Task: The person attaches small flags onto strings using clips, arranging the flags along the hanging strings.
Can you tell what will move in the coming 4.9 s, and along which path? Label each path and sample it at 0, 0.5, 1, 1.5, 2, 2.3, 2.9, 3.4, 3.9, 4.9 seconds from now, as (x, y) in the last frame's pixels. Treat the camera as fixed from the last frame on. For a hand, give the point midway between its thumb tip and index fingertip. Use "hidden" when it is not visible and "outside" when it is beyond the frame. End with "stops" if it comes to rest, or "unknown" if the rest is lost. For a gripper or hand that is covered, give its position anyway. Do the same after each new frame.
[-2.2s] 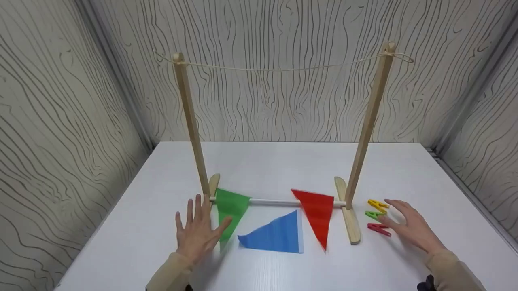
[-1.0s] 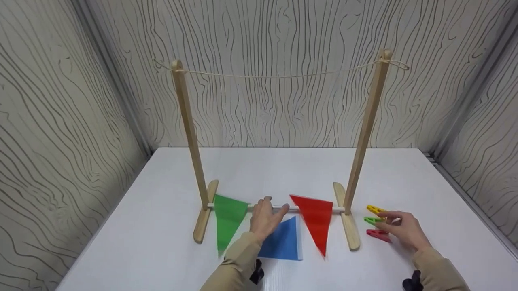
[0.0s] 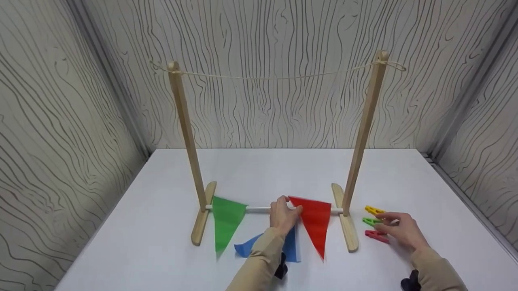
red triangular flag: (316, 221) (316, 221) (316, 220) (317, 221) (313, 218) (313, 214) (302, 201) (308, 197) (305, 192) (301, 177)
green clothespin: (372, 221) (372, 221) (372, 222) (371, 219) (371, 214) (370, 211) (369, 200) (371, 188) (374, 179) (377, 149)
left hand: (302, 210) (303, 212) (304, 212) (306, 211) (308, 211) (308, 209) (306, 200) (303, 191) (295, 182) (299, 160)
right hand: (381, 227) (381, 229) (381, 229) (382, 226) (381, 222) (379, 219) (379, 203) (387, 194) (389, 183) (393, 154)

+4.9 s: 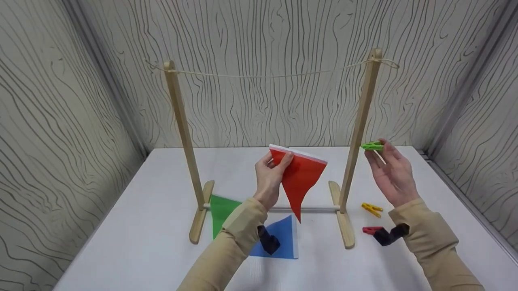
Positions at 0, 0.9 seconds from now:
red triangular flag: (298, 175) (300, 151)
green clothespin: (372, 146) (375, 108)
left hand: (296, 158) (300, 136)
right hand: (388, 151) (393, 112)

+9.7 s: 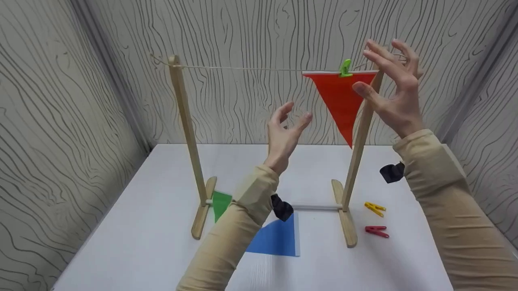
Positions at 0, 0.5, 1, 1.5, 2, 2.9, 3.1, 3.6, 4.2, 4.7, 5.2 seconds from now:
blue triangular flag: (276, 238) (276, 238) (276, 238) (276, 238) (279, 240) (280, 240) (280, 240) (279, 240) (275, 236) (272, 230) (274, 220)
yellow clothespin: (375, 209) (375, 209) (375, 209) (375, 209) (375, 209) (375, 208) (376, 208) (375, 209) (375, 204) (373, 196) (371, 190)
left hand: (308, 117) (298, 167) (294, 208) (293, 227) (291, 227) (289, 225) (289, 225) (288, 224) (287, 220) (285, 214) (282, 204)
right hand: (363, 76) (370, 100) (391, 148) (386, 194) (383, 210) (384, 215) (385, 216) (387, 218) (386, 213) (386, 203) (389, 195)

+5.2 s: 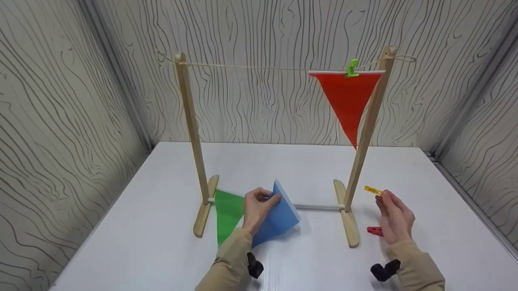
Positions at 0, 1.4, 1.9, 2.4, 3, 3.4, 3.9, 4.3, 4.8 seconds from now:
blue triangular flag: (276, 219) (279, 186) (278, 172) (275, 159) (274, 145) (274, 136) (275, 121) (277, 113) (278, 108)
yellow clothespin: (374, 191) (373, 178) (371, 172) (361, 161) (346, 138) (337, 126) (325, 100) (314, 85) (306, 75)
left hand: (284, 204) (273, 170) (268, 159) (264, 146) (262, 131) (260, 121) (261, 107) (261, 99) (262, 94)
right hand: (391, 196) (389, 187) (385, 182) (376, 169) (362, 145) (354, 131) (343, 104) (331, 88) (321, 78)

